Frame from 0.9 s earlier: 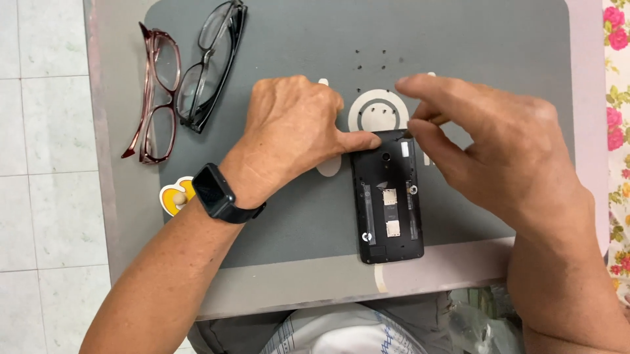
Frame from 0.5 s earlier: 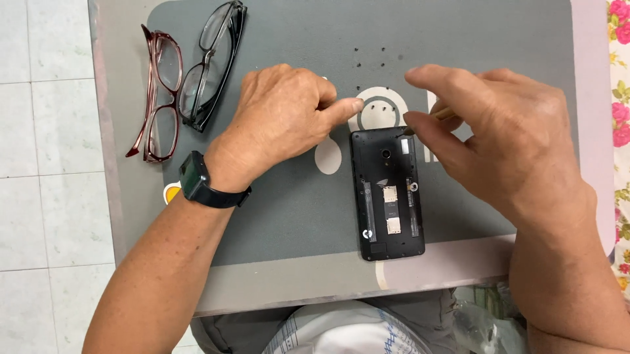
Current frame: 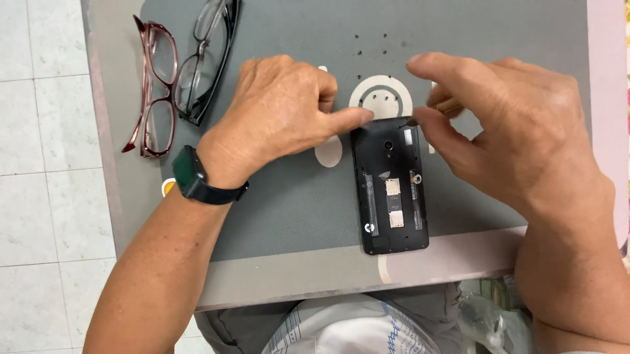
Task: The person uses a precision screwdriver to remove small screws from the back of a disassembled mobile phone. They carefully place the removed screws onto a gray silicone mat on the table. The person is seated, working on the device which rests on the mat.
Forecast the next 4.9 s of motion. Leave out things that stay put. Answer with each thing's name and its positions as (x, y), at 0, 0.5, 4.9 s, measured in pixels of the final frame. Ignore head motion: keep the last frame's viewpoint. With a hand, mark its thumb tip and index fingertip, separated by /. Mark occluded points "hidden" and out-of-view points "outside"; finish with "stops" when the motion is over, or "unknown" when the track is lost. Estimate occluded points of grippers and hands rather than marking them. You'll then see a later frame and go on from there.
left hand: (367, 112)/(305, 121) (382, 130)/(310, 117) (376, 123)/(319, 110)
right hand: (430, 99)/(421, 74) (431, 101)/(407, 83) (428, 110)/(431, 113)

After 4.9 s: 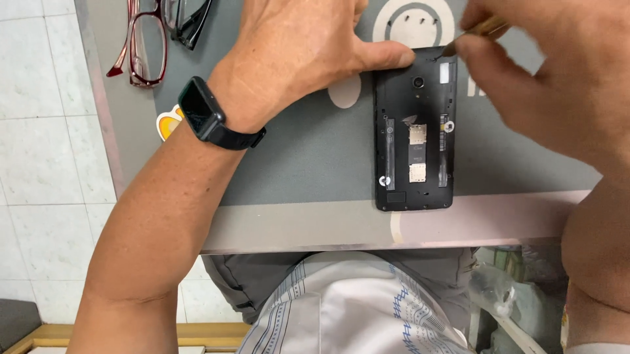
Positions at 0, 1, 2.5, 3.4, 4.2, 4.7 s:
gold precision screwdriver: (484, 30) (491, 21) (491, 25) (499, 16) (492, 21) (493, 24)
left hand: (403, 56)/(333, 36) (409, 57)/(321, 38) (406, 60)/(319, 40) (413, 54)/(328, 53) stops
right hand: (472, 35)/(477, 37) (462, 18)/outside (475, 14)/outside (481, 6)/outside (500, 4)/outside (496, 11)/outside

